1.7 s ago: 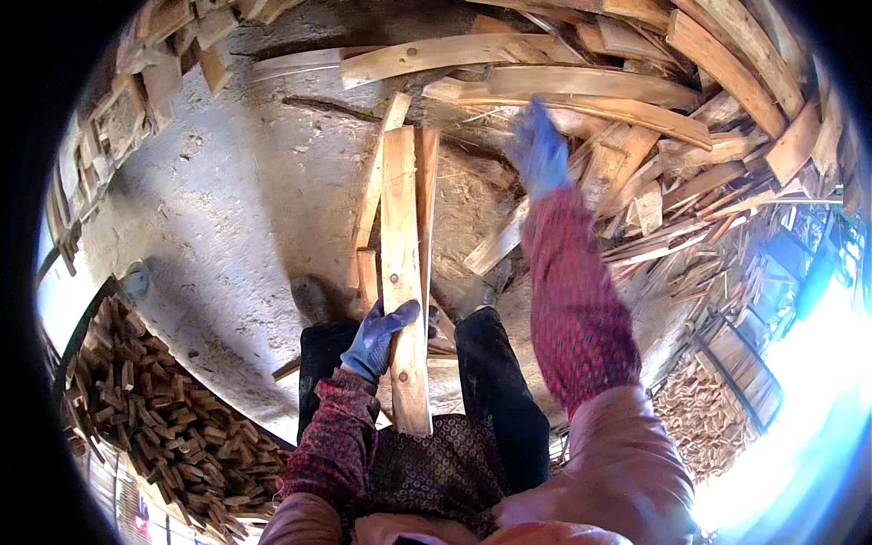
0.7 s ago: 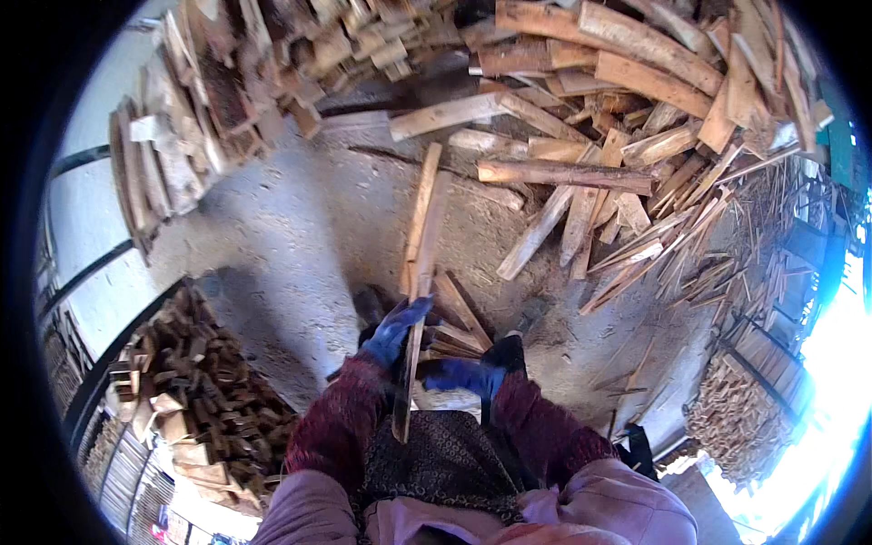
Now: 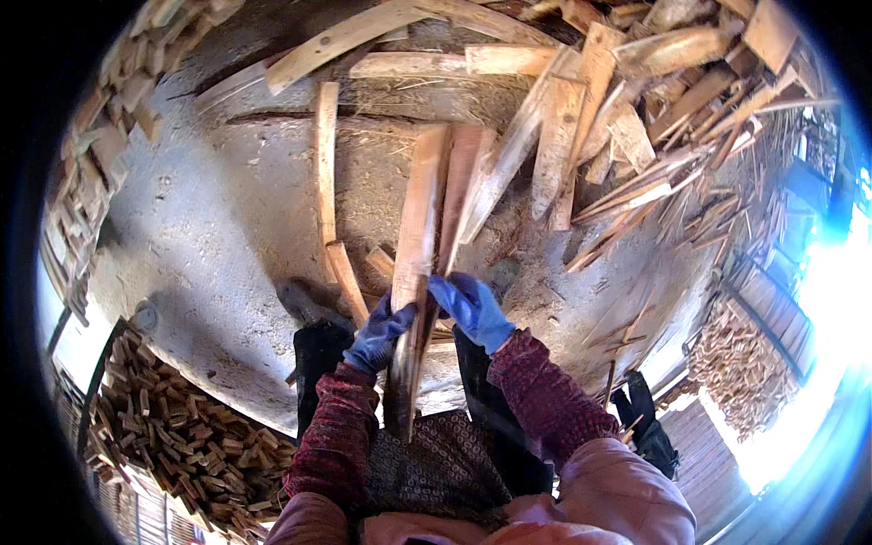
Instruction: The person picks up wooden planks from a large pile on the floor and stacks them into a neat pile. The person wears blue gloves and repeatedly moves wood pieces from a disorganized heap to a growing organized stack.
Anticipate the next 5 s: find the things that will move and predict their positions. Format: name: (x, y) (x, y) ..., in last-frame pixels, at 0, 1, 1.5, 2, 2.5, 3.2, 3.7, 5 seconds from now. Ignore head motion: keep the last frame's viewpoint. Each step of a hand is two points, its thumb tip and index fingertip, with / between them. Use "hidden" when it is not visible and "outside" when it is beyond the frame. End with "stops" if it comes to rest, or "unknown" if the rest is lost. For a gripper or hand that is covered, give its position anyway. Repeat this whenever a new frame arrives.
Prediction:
bundle of wooden planks: (426, 272) (488, 224) (431, 338) outside outside hidden hidden hidden
left hand: (413, 306)/(410, 291) (463, 242)/(460, 232) (422, 328)/(429, 325) outside outside/(168, 544) (392, 464)/(379, 433) (644, 448)/(640, 422) (750, 254)/(745, 263)
right hand: (449, 279)/(442, 266) (503, 278)/(499, 262) (457, 360)/(451, 348) outside unknown

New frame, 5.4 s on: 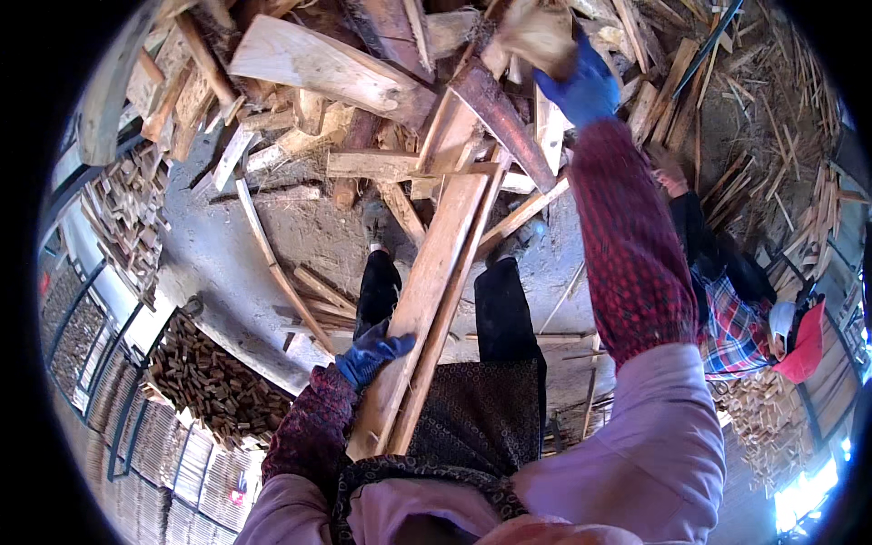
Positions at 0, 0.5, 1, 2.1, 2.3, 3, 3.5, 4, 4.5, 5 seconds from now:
bundle of narrow wooden planks: (428, 308) (353, 306) (356, 297) (264, 386) (180, 399) (196, 484) (193, 513) hidden hidden hidden
left hand: (415, 337)/(412, 319) (327, 345)/(340, 335) (342, 348)/(337, 295) (271, 462)/(284, 437) (204, 464)/(221, 451) (200, 499)/(206, 482) (202, 522)/(197, 507) (217, 414)/(221, 414) (125, 333)/(130, 316) (69, 311)/(85, 300)
right hand: (537, 78)/(580, 37) (452, 189)/(454, 174) (332, 414)/(355, 368) (302, 397)/(278, 342) (100, 109)/(117, 127) (218, 502)/(220, 488) (189, 514)/(182, 499) (137, 439)/(142, 425) unknown

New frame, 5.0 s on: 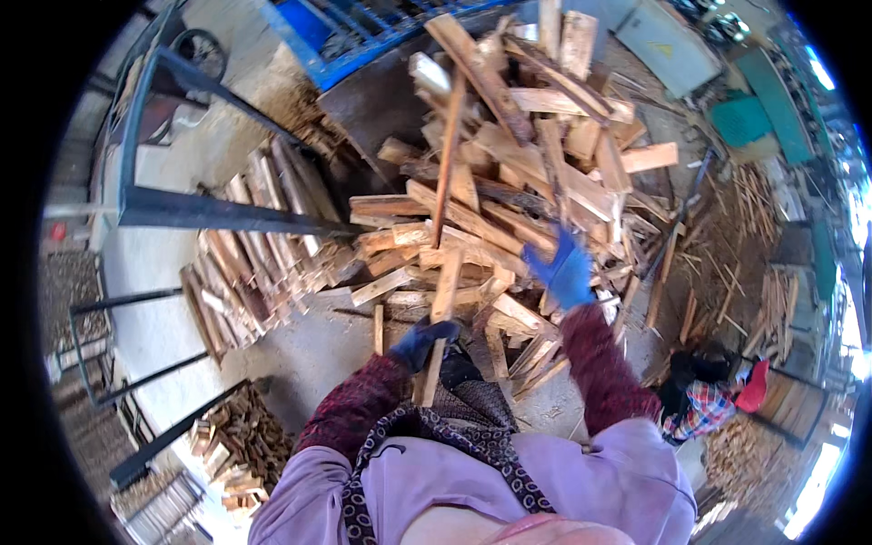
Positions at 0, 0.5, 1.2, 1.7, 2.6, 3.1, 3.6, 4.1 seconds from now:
short pale plank: (439, 324) (240, 261) (242, 252) (242, 252) (242, 252) (242, 252) (242, 252) hidden
pair of light wooden planks: hidden hidden (490, 238) (493, 266) (389, 357) (305, 433) (212, 453) (212, 453)
thin orange wooden stick: (447, 157) (447, 157) (447, 157) (447, 157) hidden hidden (258, 444) (216, 424)
brown bark-edged planks: (480, 79) (480, 79) (480, 79) (480, 79) (460, 121) (331, 275) (260, 399) (188, 366)
left hand: (447, 325)/(450, 327) (277, 295)/(281, 290) (455, 244)/(443, 229) (459, 268)/(469, 268) (379, 357)/(387, 356) (279, 446)/(289, 447) (256, 435)/(258, 423) (187, 366)/(195, 357)
right hand: (520, 257)/(550, 222) (557, 200)/(577, 165) (525, 328)/(539, 320) (506, 282)/(505, 284) (460, 163)/(501, 136) (429, 218)/(446, 195) (306, 418)/(305, 392) (197, 363)/(210, 341)

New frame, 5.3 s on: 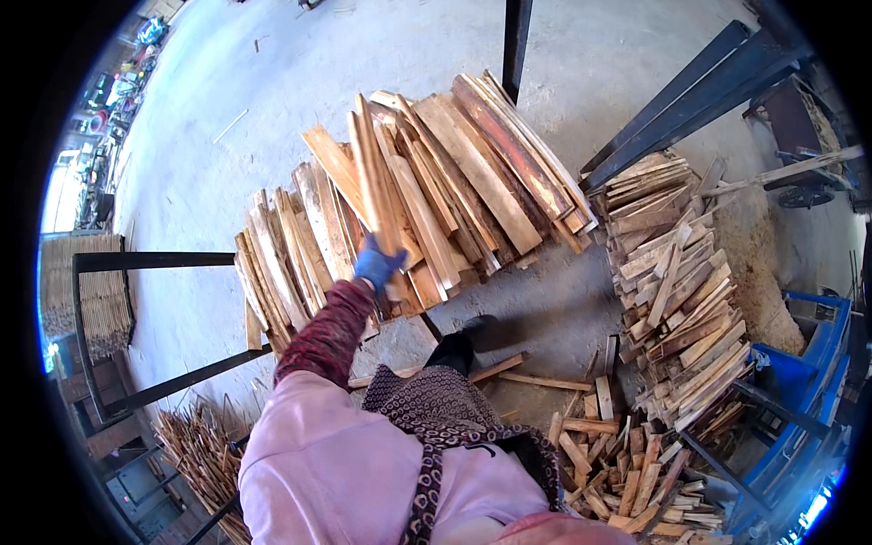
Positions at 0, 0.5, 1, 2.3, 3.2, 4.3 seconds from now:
thin orange wooden stick: hidden (554, 495) (465, 544) hidden hidden hidden
long dark bark strip: hidden hidden (654, 524) (654, 524) outside hidden
left hand: (412, 242)/(382, 227) (497, 281)/(482, 249) (589, 430)/(592, 399) (603, 506)/(600, 498) (602, 514)/(598, 507) (627, 525)/(619, 519)
right hand: (541, 474)/(538, 478) (524, 513)/(518, 511) outside outside outside outside

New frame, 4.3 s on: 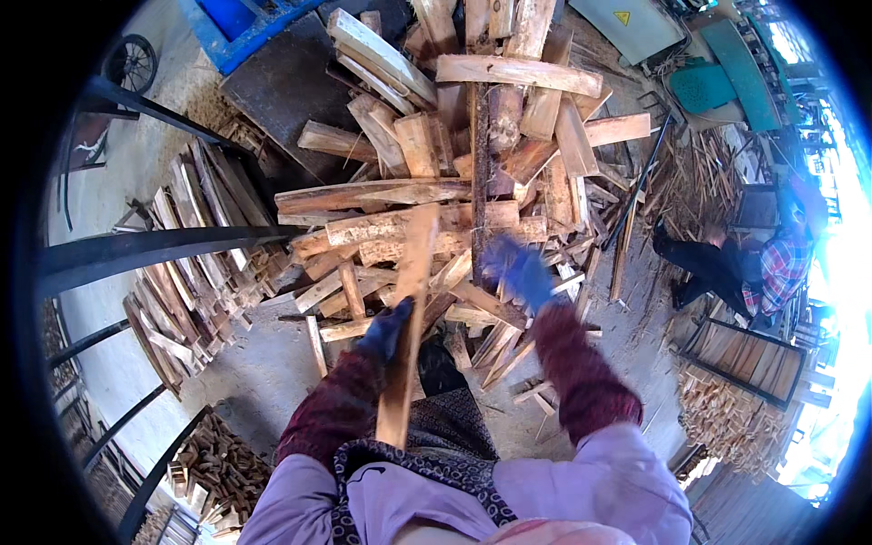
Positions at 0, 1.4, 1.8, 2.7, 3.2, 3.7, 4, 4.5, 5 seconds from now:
bundle of wide wooden planks: (406, 327) (476, 298) (458, 316) (432, 330) (419, 349) (359, 411) (332, 458) outside outside
long broad tan planks: hidden (579, 143) (579, 143) (565, 130) (540, 143) (477, 364) (361, 495) hidden hidden
left hand: (405, 302)/(411, 307) (464, 298)/(465, 293) (439, 313)/(448, 315) (407, 339)/(422, 329) (392, 368)/(404, 356) (342, 417)/(358, 403) (322, 465)/(333, 450) outside/(299, 534) outside
right hand: (495, 267)/(484, 259) (491, 348)/(498, 340) (563, 154)/(571, 130) (562, 188)/(583, 169) (532, 148)/(539, 136) (487, 361)/(494, 342) (388, 504)/(395, 472) outside outside

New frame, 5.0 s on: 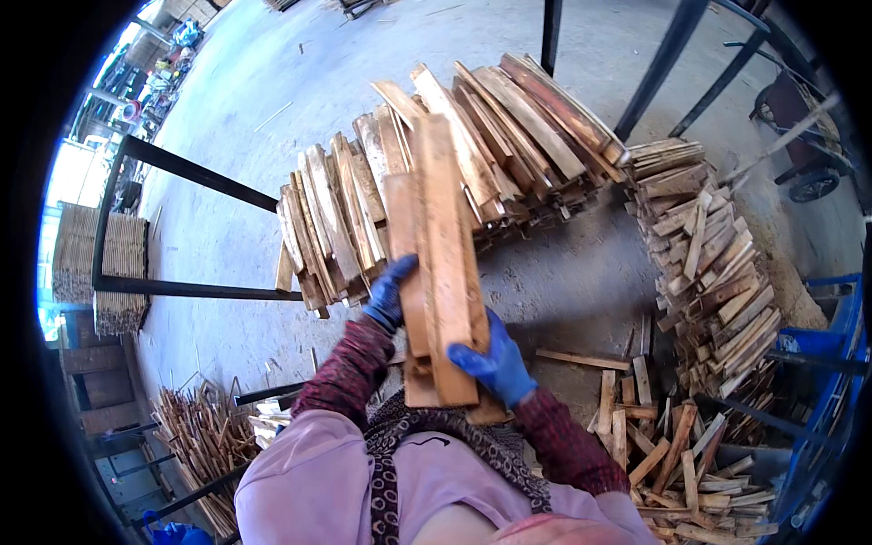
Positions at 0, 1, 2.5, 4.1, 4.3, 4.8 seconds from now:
small bundle of wooden planks: hidden hidden (541, 471) (570, 467) (572, 462) (567, 460)
flat pale plank: hidden hidden (568, 457) (568, 457) (576, 458) (551, 479)
left hand: (404, 262)/(415, 255) (456, 368)/(455, 368) (546, 475)/(543, 470) (582, 464)/(568, 465) (585, 458)/(572, 460) (579, 456)/(565, 459)
right hand: (452, 348)/(480, 304) (496, 473)/(493, 473) (536, 469)/(529, 467) (547, 475)/(540, 481) (568, 456)/(566, 466) (548, 478)/(540, 479)

